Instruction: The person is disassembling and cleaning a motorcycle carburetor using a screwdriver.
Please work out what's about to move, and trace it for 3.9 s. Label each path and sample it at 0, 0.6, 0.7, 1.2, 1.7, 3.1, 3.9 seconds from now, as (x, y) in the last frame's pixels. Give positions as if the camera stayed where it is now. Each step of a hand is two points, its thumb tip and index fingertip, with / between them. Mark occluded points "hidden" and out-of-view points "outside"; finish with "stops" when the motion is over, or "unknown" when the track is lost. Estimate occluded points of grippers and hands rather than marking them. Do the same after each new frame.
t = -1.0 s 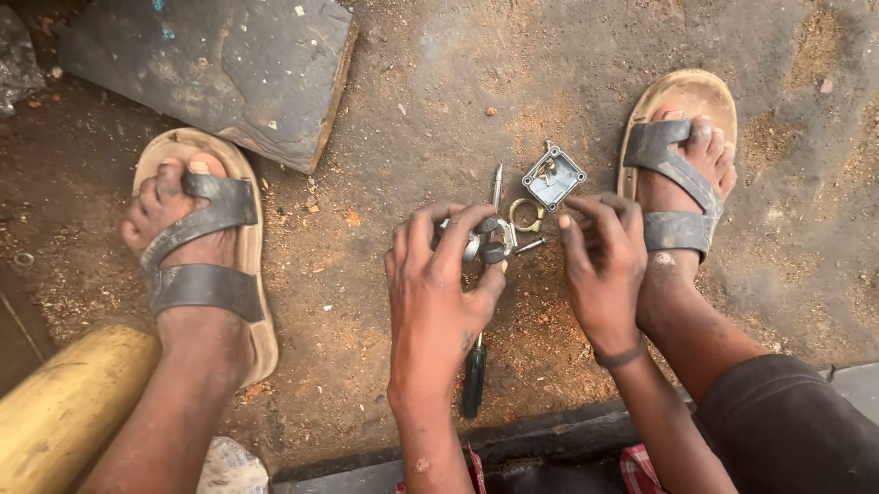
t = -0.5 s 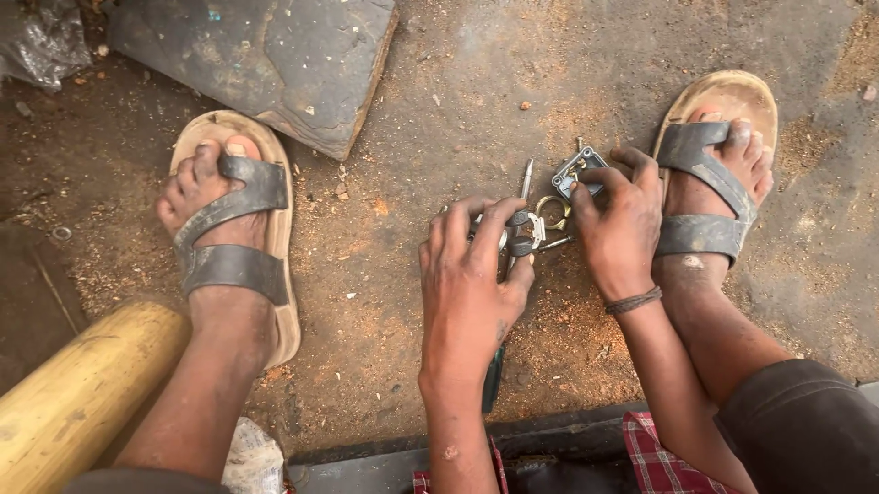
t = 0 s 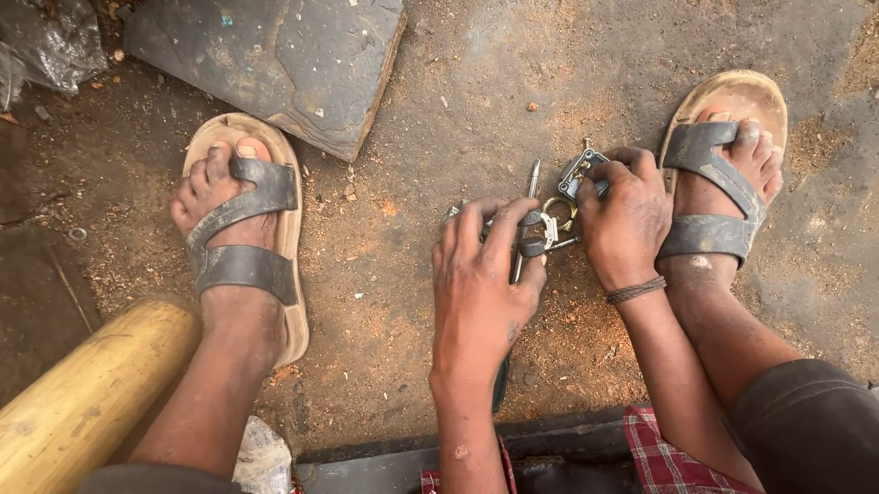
black twin carburetor float: (534, 232) (535, 231) (534, 230) (539, 231) (530, 225) (543, 239) (569, 232)
tiny metal float needle valve: hidden hidden hidden (594, 236) (579, 228) (548, 221) hidden
left hand: (536, 264)/(528, 201) (540, 264)/(525, 197) (540, 264)/(523, 198) (555, 269)/(525, 199) (531, 238)/(521, 197) (548, 254)/(545, 211) (593, 271)/(538, 185)
right hand: (586, 185)/(594, 176) (587, 190)/(595, 179) (591, 194)/(600, 184) (602, 248)/(601, 238) (599, 243)/(593, 222) (565, 238)/(601, 202) (594, 245)/(628, 205)

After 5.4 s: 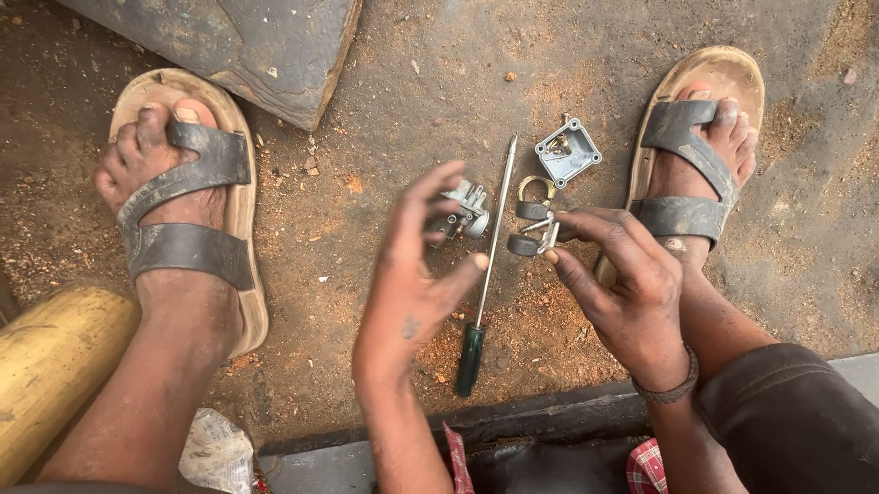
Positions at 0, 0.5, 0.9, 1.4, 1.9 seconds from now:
black twin carburetor float: (532, 229) (543, 222) (562, 242) (527, 239) (530, 242)
silver metal carburetor body: (461, 210) (460, 206) (472, 211) (505, 225) (517, 232)
left hand: (492, 263)/(454, 165) (491, 232)/(427, 180) (504, 249)/(449, 170) (563, 236)/(476, 202) (578, 243)/(489, 217)
right hand: (547, 257)/(560, 215) (558, 248)/(576, 206) (579, 270)/(602, 228) (542, 275)/(568, 233) (548, 278)/(570, 236)

